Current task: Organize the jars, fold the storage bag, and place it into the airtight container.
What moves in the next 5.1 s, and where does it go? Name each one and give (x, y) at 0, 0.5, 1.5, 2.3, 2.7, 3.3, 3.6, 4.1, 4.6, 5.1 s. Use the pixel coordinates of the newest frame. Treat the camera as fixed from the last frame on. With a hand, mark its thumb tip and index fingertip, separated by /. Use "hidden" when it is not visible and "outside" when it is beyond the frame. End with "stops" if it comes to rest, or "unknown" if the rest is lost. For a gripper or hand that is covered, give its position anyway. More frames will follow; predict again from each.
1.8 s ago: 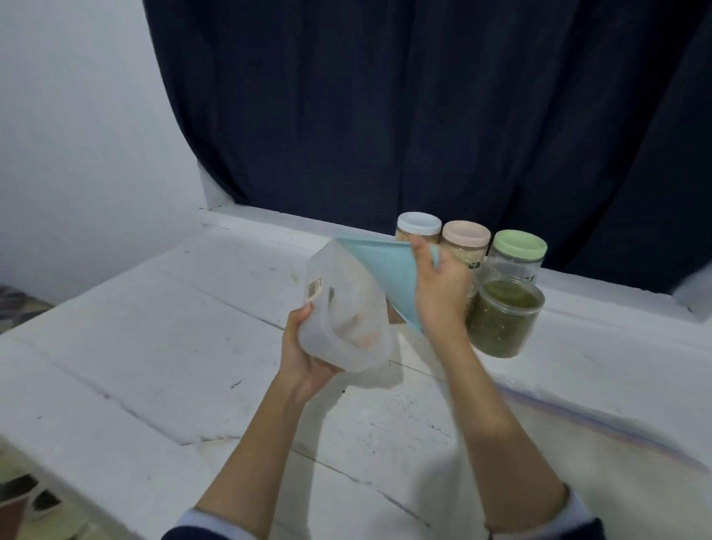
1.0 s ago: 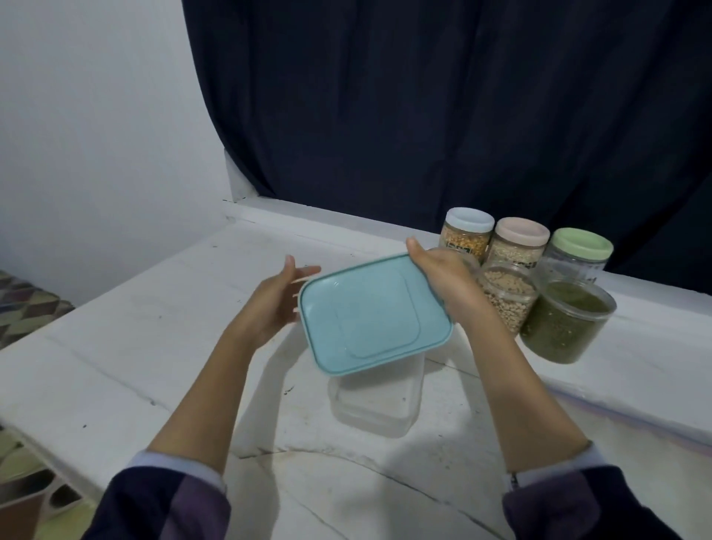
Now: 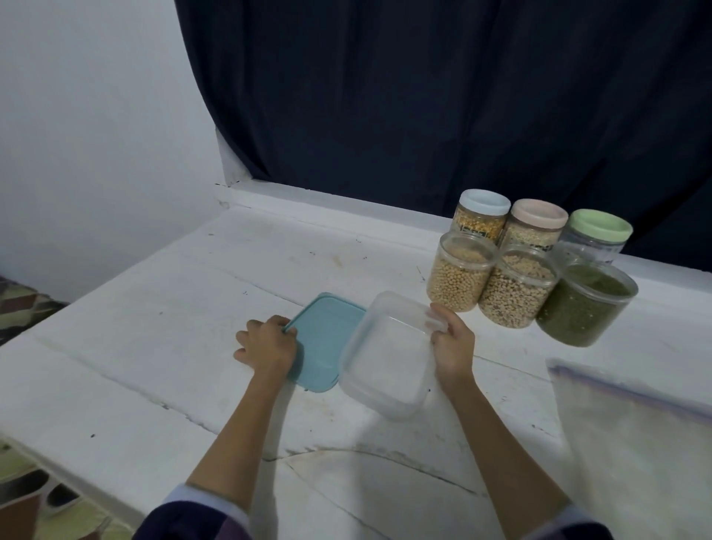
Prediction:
teal plastic lid: (323, 340) (315, 343) (298, 338) stops
clear zip storage bags: (643, 462) (643, 462) (573, 476) (633, 328) (622, 331) (605, 466) (594, 460) (583, 449) (587, 448) (601, 451)
left hand: (287, 323)/(286, 319) (268, 333)/(269, 328) (569, 386)/(527, 381) outside/(695, 275) (693, 313)/(647, 278) (646, 379)/(578, 358) (613, 415)/(592, 393) (610, 458)/(574, 402) (626, 430)/(599, 398) (675, 539)/(640, 473)
right hand: (438, 344)/(430, 307) (436, 342)/(419, 308) outside outside outside outside outside outside outside outside

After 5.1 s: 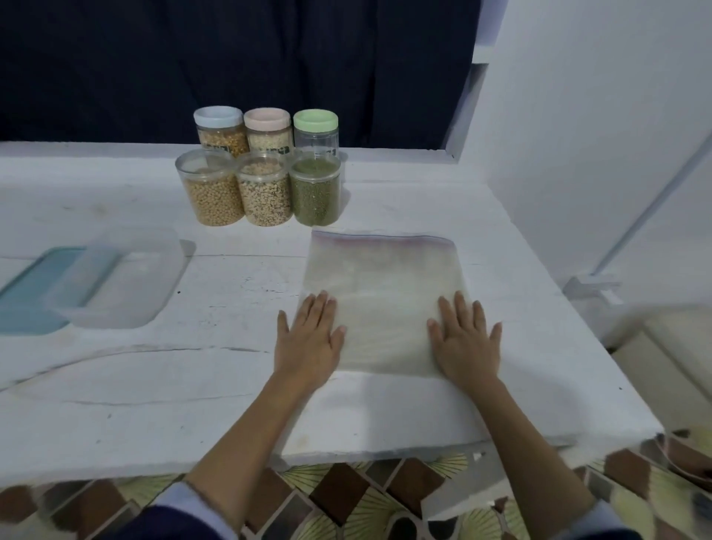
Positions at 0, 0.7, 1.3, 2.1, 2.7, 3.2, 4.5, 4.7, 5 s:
clear zip storage bags: (385, 303) (391, 302) (383, 285) (362, 310) (369, 310) (368, 311) (362, 265) (363, 267) (381, 267)
left hand: (340, 323)/(330, 293) (325, 271)/(310, 275) (310, 283)/(317, 275) (295, 281)/(289, 277) (286, 288)/(280, 265) (262, 323)/(288, 299) (283, 282)/(276, 291) (284, 286)/(272, 281) (357, 314)/(346, 328)
right hand: (434, 319)/(444, 296) (461, 280)/(464, 286) (330, 322)/(351, 272) (420, 270)/(440, 270) (438, 272)/(450, 273) (477, 316)/(442, 294) (444, 263)/(448, 283) (453, 259)/(456, 260) (429, 281)/(423, 268)

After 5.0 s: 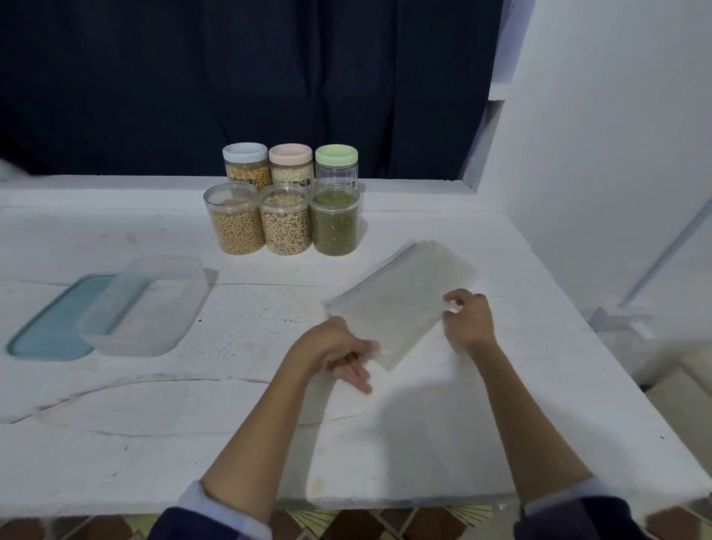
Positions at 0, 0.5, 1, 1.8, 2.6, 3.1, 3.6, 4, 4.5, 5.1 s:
clear zip storage bags: (400, 298) (408, 304) (414, 310) (411, 292) (405, 283) (405, 283) (404, 281) (406, 295) (401, 303) (397, 305)
left hand: (376, 347)/(364, 362) (366, 310)/(355, 295) (354, 331)/(390, 331) (382, 317)/(387, 313) (374, 280)/(353, 296) (375, 288)/(375, 283) (386, 320)/(378, 284) (387, 276)/(369, 278) (366, 262)/(354, 273) (361, 270)/(345, 269)
right hand: (449, 314)/(443, 300) (442, 308)/(440, 293) (478, 334)/(442, 326) (444, 301)/(460, 328) (444, 288)/(445, 308) (445, 311)/(448, 303) (407, 319)/(425, 295) (425, 282)/(452, 284) (423, 269)/(447, 279) (419, 280)/(432, 269)

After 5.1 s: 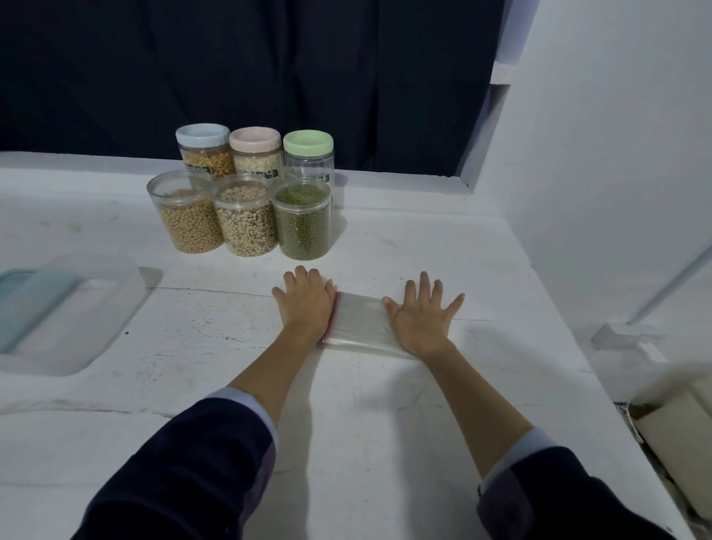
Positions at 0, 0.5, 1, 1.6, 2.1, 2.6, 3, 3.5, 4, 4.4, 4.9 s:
teal plastic lid: (20, 305) (20, 305) (20, 305) (20, 305) (20, 305) (20, 305) (20, 305) (20, 305) (34, 324) (27, 303) (38, 235)
clear zip storage bags: (365, 323) (369, 344) (333, 297) (23, 231) outside (12, 311) (27, 318) (31, 315) (29, 317) (37, 318) (20, 319)
left hand: (325, 280)/(309, 277) (329, 296)/(309, 304) (276, 211)/(281, 238) (100, 189)/(126, 194) (34, 237)/(32, 254) (72, 252)/(87, 271) (93, 260)/(79, 259) (82, 265)/(85, 272) outside outside outside
right hand: (391, 296)/(410, 281) (358, 303)/(392, 327) (352, 263)/(357, 274) (138, 188)/(145, 189) (85, 250)/(98, 244) (91, 262)/(132, 252) (107, 274)/(126, 273) (115, 271)/(119, 271) (114, 282)/(115, 280) (122, 281)/(123, 280) (112, 279)/(105, 277)

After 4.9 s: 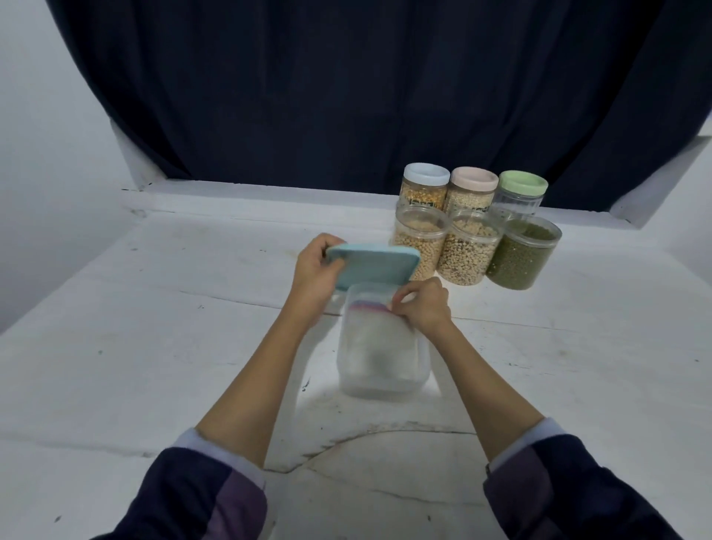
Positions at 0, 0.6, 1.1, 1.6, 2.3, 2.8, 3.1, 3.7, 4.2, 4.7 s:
teal plastic lid: (372, 267) (386, 311) (384, 328) (390, 330) (404, 325) (499, 321) (580, 305) (673, 271) (665, 276) (631, 326)
translucent rectangular plastic container: (384, 345) (384, 345) (381, 383) (385, 386) (403, 339) (495, 333) (576, 318) (668, 283) (661, 287) (631, 351)
clear zip storage bags: (380, 345) (383, 373) hidden hidden hidden hidden hidden hidden hidden hidden
left hand: (337, 262)/(346, 251) (328, 336)/(357, 320) (350, 305)/(358, 300) (356, 303)/(356, 297) (384, 245)/(381, 283) (503, 230)/(497, 244) (574, 217)/(557, 241) (655, 233)/(635, 251) (658, 267)/(621, 273) (632, 309)/(587, 332)
right hand: (388, 306)/(389, 305) (408, 298)/(411, 278) (416, 318)/(416, 281) (420, 320)/(426, 289) (436, 304)/(443, 269) (517, 244)/(512, 252) (620, 228)/(585, 243) (698, 256)/(674, 269) (696, 263)/(659, 277) (660, 319)/(652, 341)

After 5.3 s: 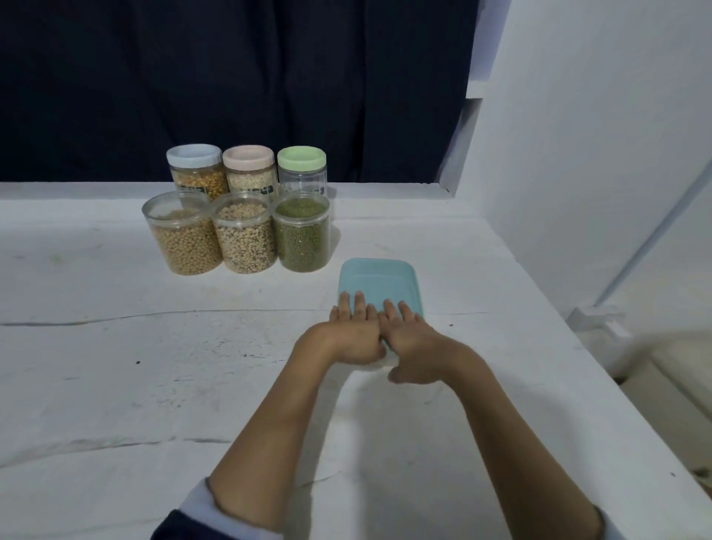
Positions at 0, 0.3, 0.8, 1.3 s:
teal plastic lid: (380, 297) (382, 271) (373, 227) (373, 216)
translucent rectangular plastic container: (380, 312) (382, 284) (373, 237) (373, 226)
left hand: (372, 346)/(366, 299) (369, 303)/(368, 266) (365, 254)/(363, 223) (362, 242)/(361, 211)
right hand: (389, 360)/(378, 304) (393, 305)/(383, 269) (376, 257)/(375, 227) (377, 251)/(373, 217)

